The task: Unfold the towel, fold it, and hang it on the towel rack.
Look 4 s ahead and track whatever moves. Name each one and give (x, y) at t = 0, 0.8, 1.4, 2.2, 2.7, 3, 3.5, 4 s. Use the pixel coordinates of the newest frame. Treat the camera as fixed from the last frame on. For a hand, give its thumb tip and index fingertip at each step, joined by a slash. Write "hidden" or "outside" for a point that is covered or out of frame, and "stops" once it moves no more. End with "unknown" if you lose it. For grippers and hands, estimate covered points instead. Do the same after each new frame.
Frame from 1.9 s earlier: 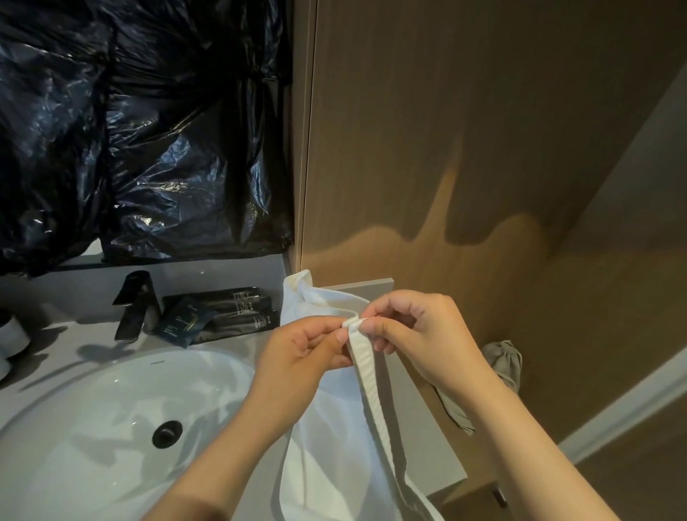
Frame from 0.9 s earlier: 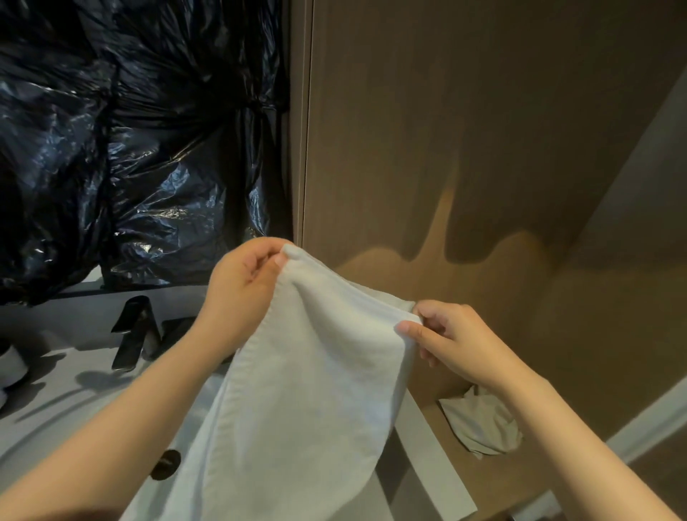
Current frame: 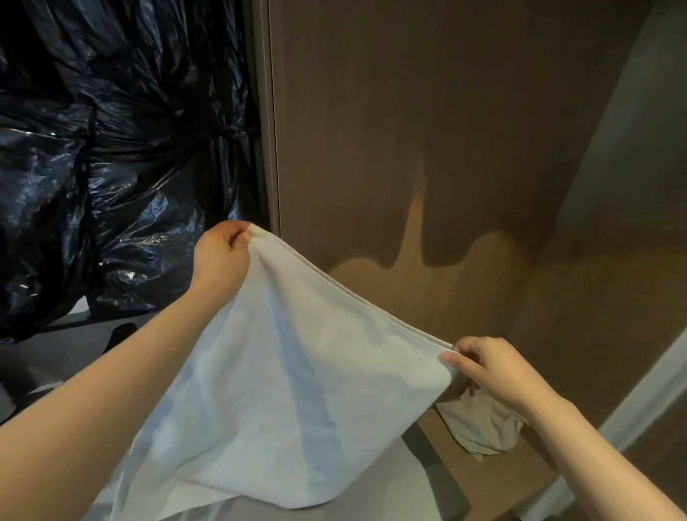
white towel: (284, 387) (350, 271) (358, 287) (340, 432) (329, 441) (330, 436) (379, 407) (377, 425)
left hand: (242, 229)/(249, 222) (203, 114)/(213, 106) (220, 117)/(229, 106) (348, 333)/(362, 329) (339, 382)/(339, 375) (348, 380)/(346, 391) (329, 374)/(325, 394) (350, 345)/(354, 351)
right hand: (440, 354)/(458, 374) (504, 127)/(518, 145) (511, 162)/(522, 171) (368, 339)/(360, 342) (364, 359)/(357, 357) (383, 340)/(376, 349) (469, 265)/(456, 278) (450, 308)/(463, 272)

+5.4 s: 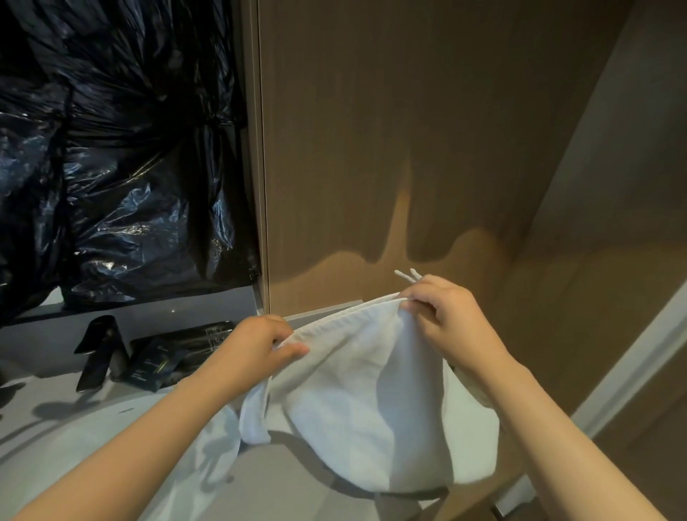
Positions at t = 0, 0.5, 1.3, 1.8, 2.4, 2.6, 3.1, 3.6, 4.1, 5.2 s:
white towel: (360, 403) (385, 373) (373, 441) (371, 437) (367, 364) (362, 359) (362, 381) (350, 418) (347, 424) (354, 405)
left hand: (308, 346)/(288, 358) (294, 308)/(293, 321) (287, 399)/(284, 394) (289, 397)/(279, 404) (297, 270)/(287, 279) (309, 256)/(297, 265) (352, 279)/(346, 279) (358, 344)/(348, 331) (343, 337)/(337, 341) (346, 329)/(346, 339)
right hand: (411, 304)/(400, 308) (446, 282)/(436, 283) (418, 355)/(408, 360) (424, 348)/(412, 350) (467, 286)/(459, 288) (471, 285)/(464, 293) (441, 306)/(449, 276) (382, 326)/(385, 347) (362, 328)/(360, 319) (394, 278)/(385, 289)

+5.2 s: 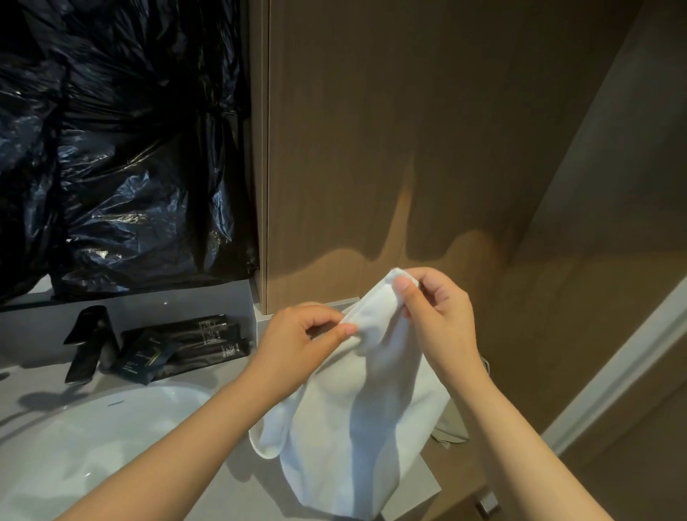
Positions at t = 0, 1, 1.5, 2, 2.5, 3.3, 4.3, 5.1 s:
white towel: (356, 403) (376, 349) (366, 333) (373, 291) (376, 302) (360, 324) (371, 338) (372, 336)
left hand: (349, 326)/(349, 337) (303, 388)/(301, 369) (262, 303)/(250, 316) (269, 164)/(266, 162) (268, 168)/(260, 161) (262, 188)/(248, 194) (265, 215)/(253, 222) (266, 217)/(252, 224)
right hand: (400, 277)/(391, 287) (448, 218)/(435, 233) (479, 222)/(465, 241) (538, 187)/(520, 202) (539, 181)/(524, 201) (498, 208)/(494, 209) (500, 221)/(490, 229) (503, 215)/(497, 223)

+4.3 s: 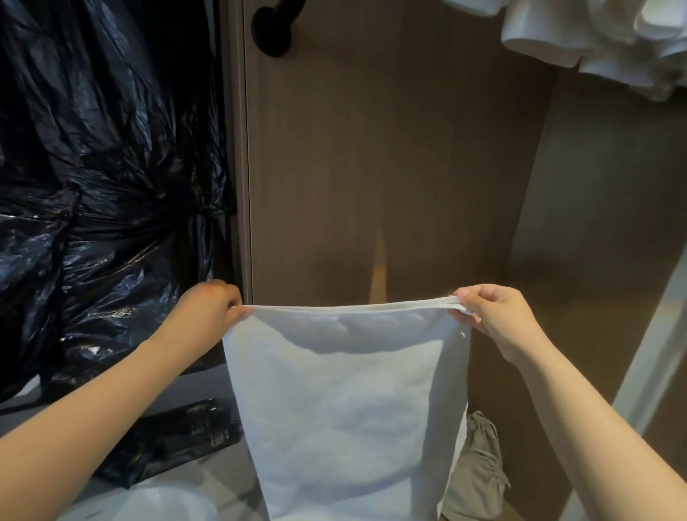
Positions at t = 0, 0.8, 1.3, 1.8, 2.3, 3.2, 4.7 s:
white towel: (352, 414) (353, 411) (345, 399) (355, 427) (354, 445) (323, 496) (310, 436)
left hand: (248, 302)/(238, 309) (250, 303)/(236, 312) (251, 260)/(249, 273) (277, 294)/(275, 311) (354, 294)/(348, 316) (304, 395)/(315, 404) (254, 318)/(255, 304)
right hand: (457, 290)/(450, 297) (458, 285)/(454, 293) (480, 279)/(475, 287) (454, 304)/(449, 300) (388, 305)/(378, 300) (337, 395)/(335, 391) (366, 326)/(379, 310)

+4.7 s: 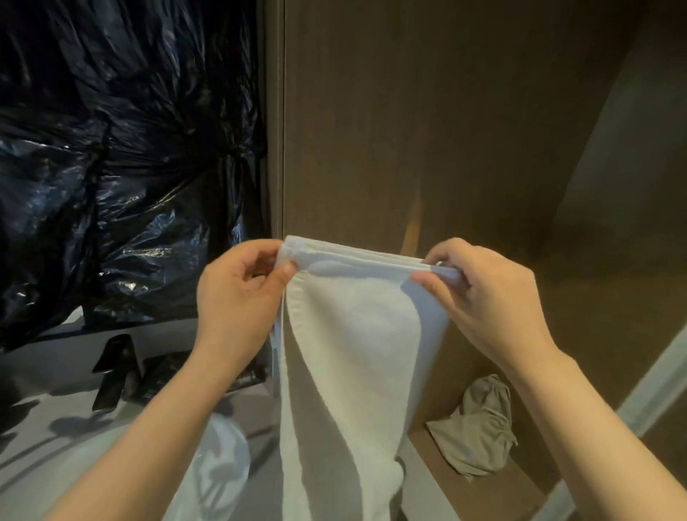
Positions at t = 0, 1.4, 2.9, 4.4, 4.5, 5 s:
white towel: (349, 381) (228, 364) (387, 493) (324, 476) (322, 477) (340, 485)
left hand: (294, 261)/(297, 245) (216, 281)/(206, 305) (426, 426)/(420, 414) (273, 505)/outside (277, 520)/(276, 518) (265, 508)/outside
right hand: (412, 277)/(424, 262) (269, 256)/(295, 283) (482, 439)/(488, 457) (301, 418)/(310, 433) (299, 417)/(306, 431) (304, 440)/(303, 420)

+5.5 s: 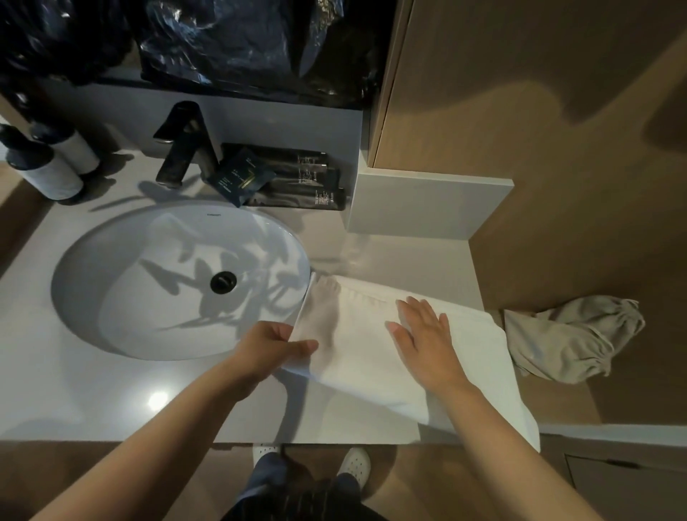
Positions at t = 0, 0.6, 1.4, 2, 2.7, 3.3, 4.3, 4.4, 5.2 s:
white towel: (406, 354) (406, 353) (407, 347) (407, 351) (392, 346) (362, 338) (361, 329) (363, 330) (363, 336)
left hand: (314, 347)/(309, 360) (302, 312)/(290, 318) (310, 340)/(293, 319) (308, 303)/(288, 301) (266, 297)/(252, 307) (231, 302)/(221, 297) (232, 316)/(227, 314) (234, 317)/(227, 312) (400, 345)/(401, 328)
right hand: (396, 321)/(399, 299) (409, 316)/(410, 304) (408, 296)/(412, 303) (406, 287)/(401, 294) (351, 320)/(364, 290) (303, 330)/(325, 297) (314, 270)/(319, 267) (314, 266)/(318, 263) (508, 391)/(521, 385)

